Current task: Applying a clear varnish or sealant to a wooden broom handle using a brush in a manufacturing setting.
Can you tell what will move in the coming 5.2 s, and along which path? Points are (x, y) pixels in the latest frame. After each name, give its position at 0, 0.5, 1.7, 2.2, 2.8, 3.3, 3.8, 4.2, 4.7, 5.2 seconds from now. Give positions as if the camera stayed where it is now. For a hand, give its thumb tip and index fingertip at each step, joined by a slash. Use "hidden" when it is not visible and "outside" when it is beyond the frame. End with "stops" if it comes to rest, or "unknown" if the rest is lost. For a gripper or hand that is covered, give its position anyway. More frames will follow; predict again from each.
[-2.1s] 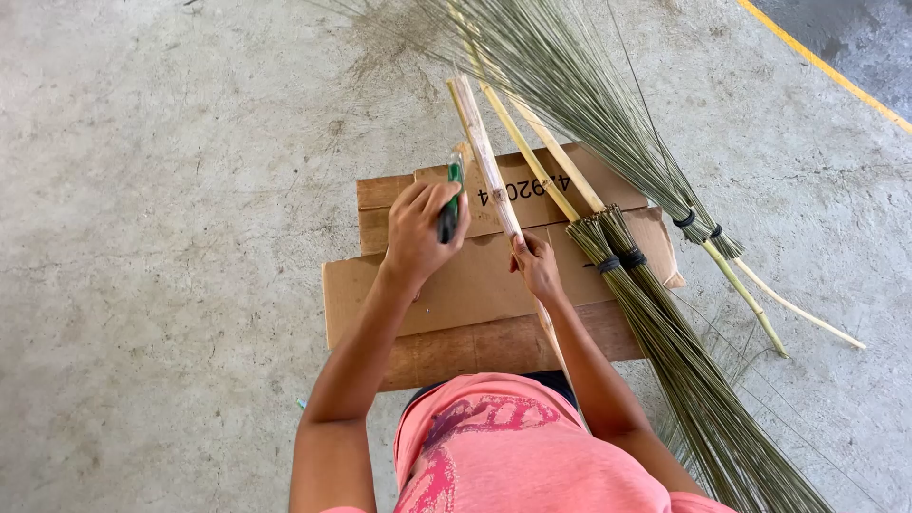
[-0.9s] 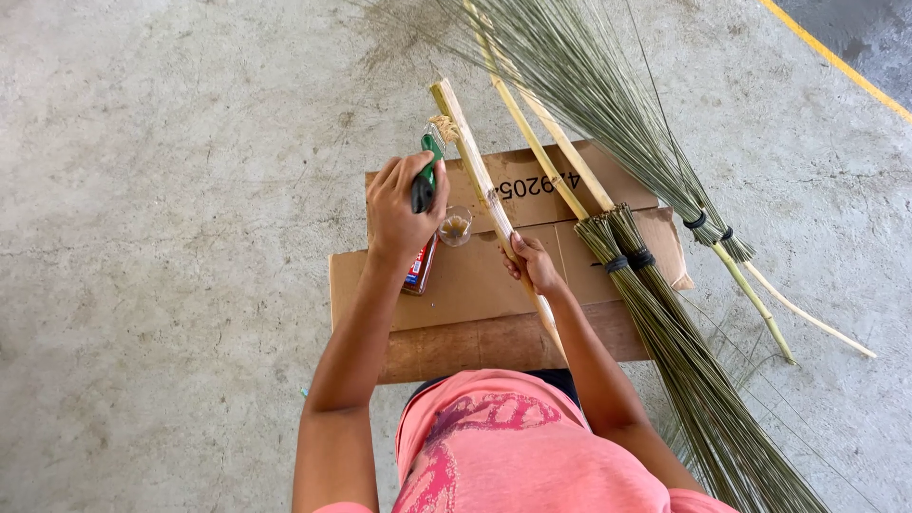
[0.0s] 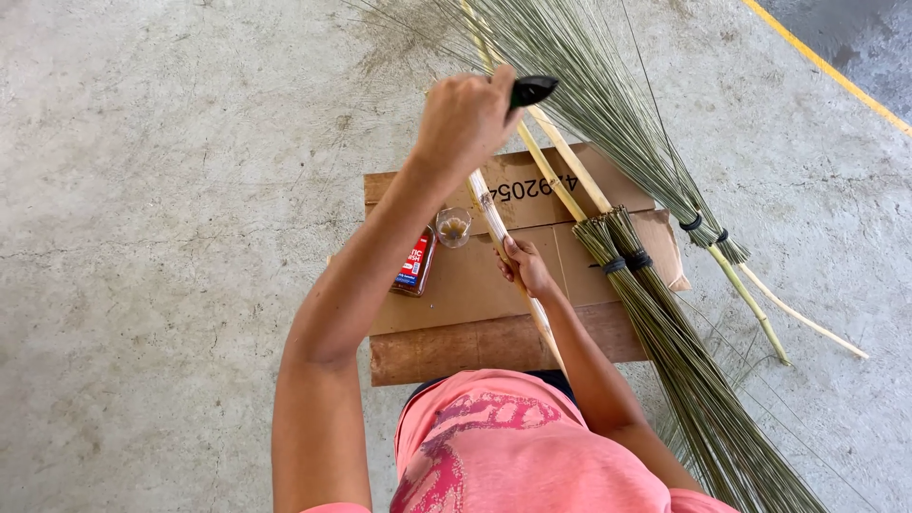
green and black paintbrush: (522, 91) (547, 124) (471, 203) (468, 241) (445, 208) (427, 193) (454, 214) (438, 186) (448, 209) (461, 231)
stick broom with wooden handle: (502, 235) (502, 238) (504, 231) (505, 232) (508, 229) (512, 227) (514, 229) (513, 235) (516, 233) (523, 229)
left hand: (522, 94)/(498, 96) (541, 129)/(523, 127) (491, 201)/(478, 202) (481, 243)/(472, 243) (459, 212)/(451, 214) (449, 202)/(440, 201) (471, 217)/(461, 223) (456, 186)/(445, 189) (459, 208)/(457, 213) (464, 242)/(462, 239)
right hand: (508, 235)/(498, 255) (507, 235)/(497, 254) (515, 229)/(501, 234) (508, 232)/(495, 236) (510, 236)/(502, 234) (519, 228)/(503, 231) (524, 226)/(508, 237) (505, 249)/(507, 235) (519, 238)/(506, 236) (534, 216)/(511, 228)

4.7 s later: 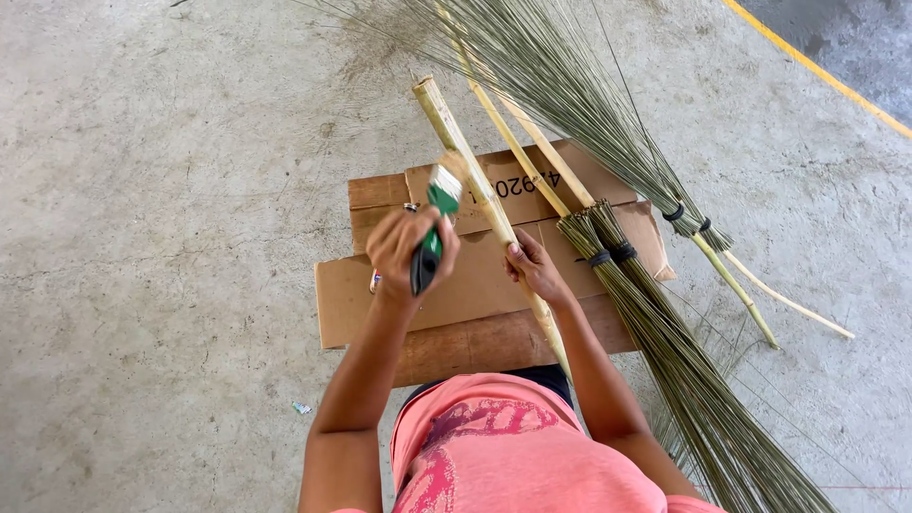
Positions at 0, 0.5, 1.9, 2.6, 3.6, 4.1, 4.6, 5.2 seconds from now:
green and black paintbrush: (437, 217) (451, 237) (454, 224) (454, 209) (437, 217) (425, 227) (472, 221) (452, 183)
stick broom with wooden handle: (507, 238) (514, 233) (517, 235) (529, 240) (529, 243) (530, 240) (524, 231) (527, 229)
left hand: (449, 215)/(447, 219) (455, 248)/(453, 246) (484, 231)/(468, 225) (467, 198)/(464, 200) (453, 210)/(437, 221) (431, 220)/(423, 229) (481, 233)/(471, 219) (467, 195)/(456, 191)
right hand: (510, 242)/(498, 241) (524, 220)/(502, 233) (560, 206)/(510, 191) (525, 258)/(525, 250) (525, 251)/(524, 250) (530, 248)/(524, 249) (520, 239)/(519, 241) (531, 234)/(521, 246)

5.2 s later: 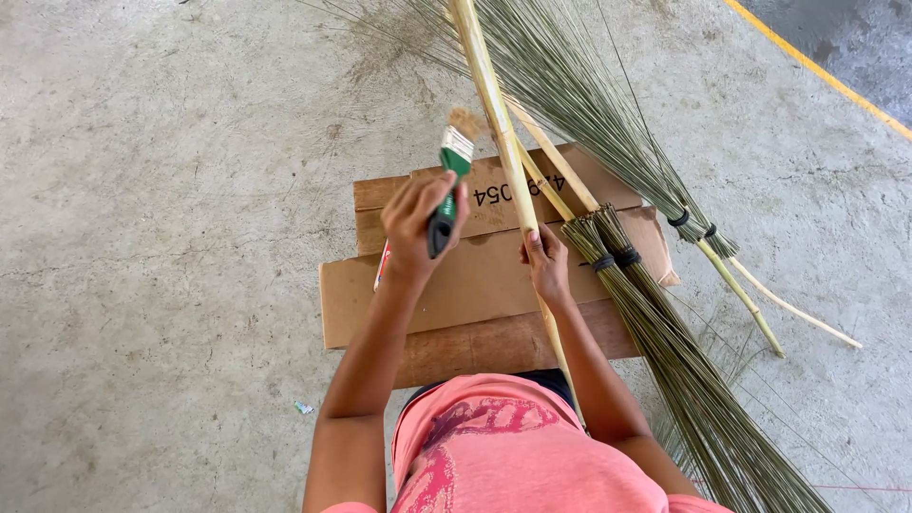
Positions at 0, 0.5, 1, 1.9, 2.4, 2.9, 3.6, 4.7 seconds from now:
green and black paintbrush: (452, 174) (434, 169) (444, 169) (442, 174) (452, 187) (489, 217) (470, 209) (472, 222)
stick broom with wooden handle: (527, 222) (524, 221) (521, 224) (509, 223) (507, 223) (514, 222) stops
left hand: (466, 186)/(456, 182) (447, 185)/(439, 177) (458, 181)/(451, 183) (456, 182)/(445, 183) (472, 191)/(461, 186) (504, 228)/(495, 224) (482, 220)/(478, 213) (489, 230)/(478, 230)
right hand: (531, 227)/(520, 239) (535, 227)/(516, 238) (525, 231)/(516, 240) (520, 226)/(506, 239) (519, 226)/(503, 239) (516, 227)/(515, 240) (502, 235)/(512, 229) (510, 241)/(520, 238)

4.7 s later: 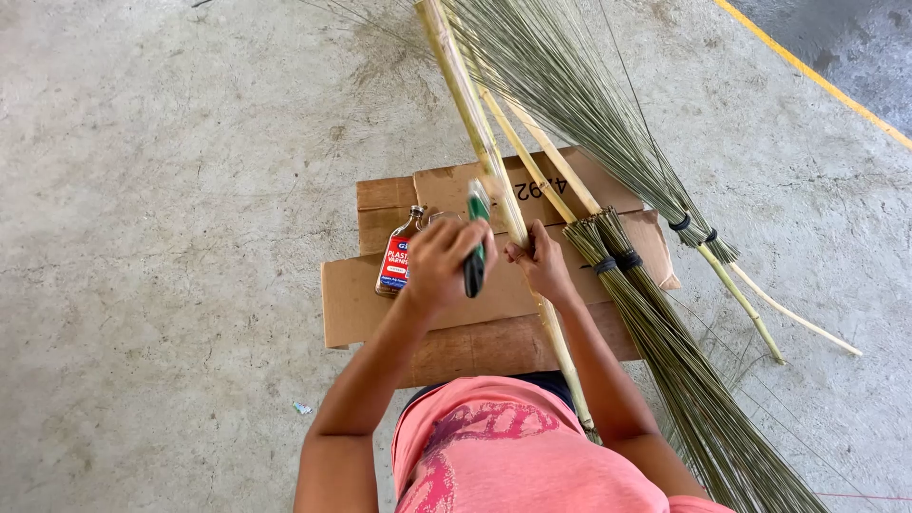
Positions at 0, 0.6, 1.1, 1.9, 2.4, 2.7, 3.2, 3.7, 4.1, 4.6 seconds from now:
green and black paintbrush: (477, 225) (439, 187) (409, 171) (444, 224) (434, 226) (448, 203) (460, 202) (500, 223) (509, 215) (573, 159)
stick broom with wooden handle: (517, 231) (516, 233) (524, 235) (521, 235) (517, 220) (513, 222) (520, 226) (518, 232) (517, 250) (510, 244)
left hand: (493, 233)/(483, 233) (453, 200)/(446, 197) (413, 177)/(408, 174) (455, 228)/(445, 224) (432, 230)/(427, 226) (462, 216)/(453, 212) (466, 213)/(459, 213) (507, 226)/(494, 228) (522, 210)/(506, 212) (562, 163)/(543, 158)
right hand: (513, 245)/(523, 242) (506, 247)/(520, 245) (512, 248)/(513, 230) (515, 248)/(517, 233) (513, 233)/(509, 220) (503, 231)/(507, 223) (510, 236)/(523, 215) (513, 242)/(526, 218) (509, 246)/(520, 228) (497, 247)/(507, 239)

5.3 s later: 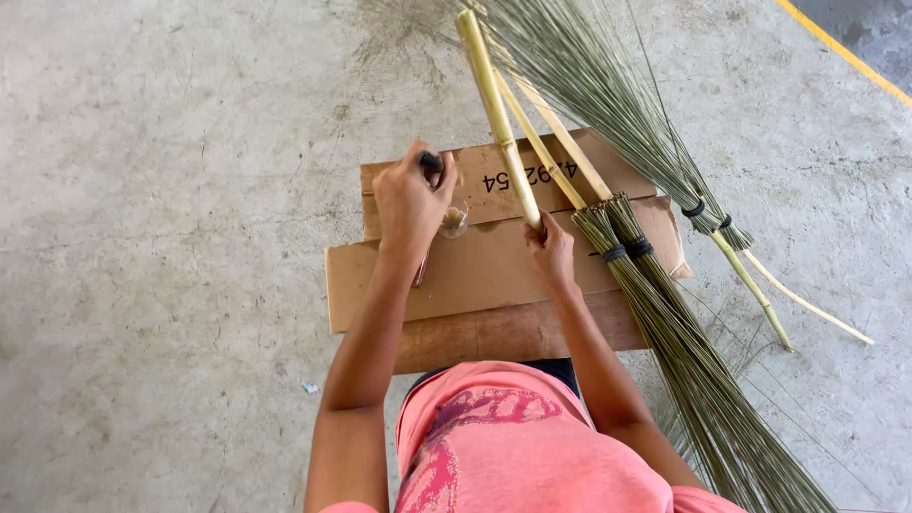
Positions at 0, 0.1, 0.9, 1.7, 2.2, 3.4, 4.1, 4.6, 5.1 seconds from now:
green and black paintbrush: (432, 165) (429, 186) (425, 214) (441, 226) stops
stick broom with wooden handle: (533, 218) (532, 218) (529, 225) (519, 215) (522, 235) (511, 221) (776, 213) (650, 299) (611, 338)
left hand: (447, 154)/(438, 168) (444, 178)/(432, 192) (433, 218)/(419, 203) (503, 313)/(503, 311) (546, 279)/(544, 270) (425, 117)/(439, 106) (624, 82)/(634, 91) (603, 199)/(593, 197) (600, 317)/(595, 314)
right hand: (525, 226)/(532, 214) (523, 227)/(531, 215) (521, 235)/(527, 221) (512, 230)/(516, 217) (547, 209)/(558, 171) (618, 416)/(647, 367) unknown

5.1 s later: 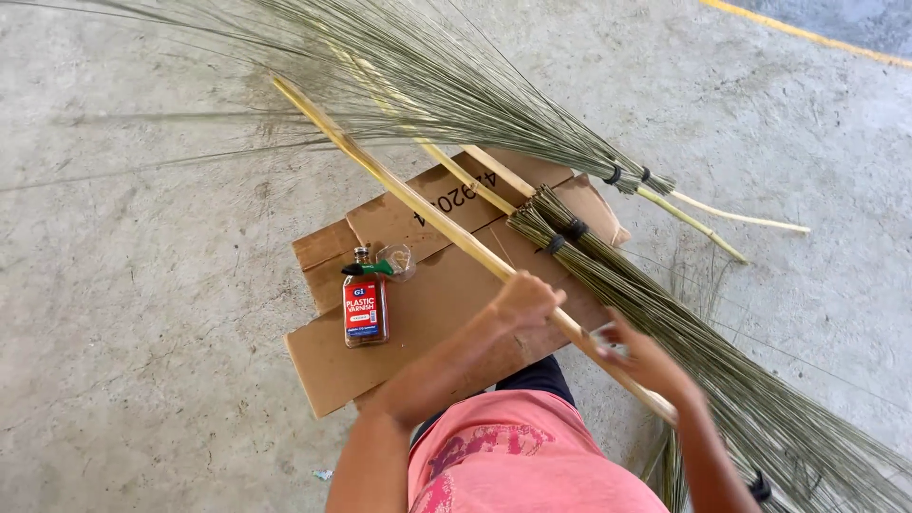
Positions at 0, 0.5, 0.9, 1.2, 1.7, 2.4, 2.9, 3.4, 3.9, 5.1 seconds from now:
green and black paintbrush: (376, 268) (376, 268) (376, 268) (376, 268) (376, 268) (369, 260) (350, 264) (344, 259) (345, 267) (357, 268)
stick broom with wooden handle: (561, 319) (554, 352) (540, 338) (569, 371) (555, 349) (509, 303) (486, 295) (469, 279) (464, 271) (460, 277)
left hand: (547, 303)/(541, 301) (525, 326)/(520, 320) (507, 320)/(507, 313) (542, 355)/(544, 349) (349, 273)/(318, 276) (385, 253)/(370, 248) (362, 250)/(350, 255) (352, 250)/(343, 252) (345, 256)/(338, 259) (362, 261)/(355, 262)
right hand: (597, 354)/(603, 309) (565, 362)/(564, 367) (553, 353)/(555, 361) (590, 391)/(592, 407) (579, 374)/(587, 394) (517, 315)/(535, 338) (490, 302)/(501, 319) (472, 279)/(477, 302) (465, 274)/(471, 285) (461, 281)/(474, 289)

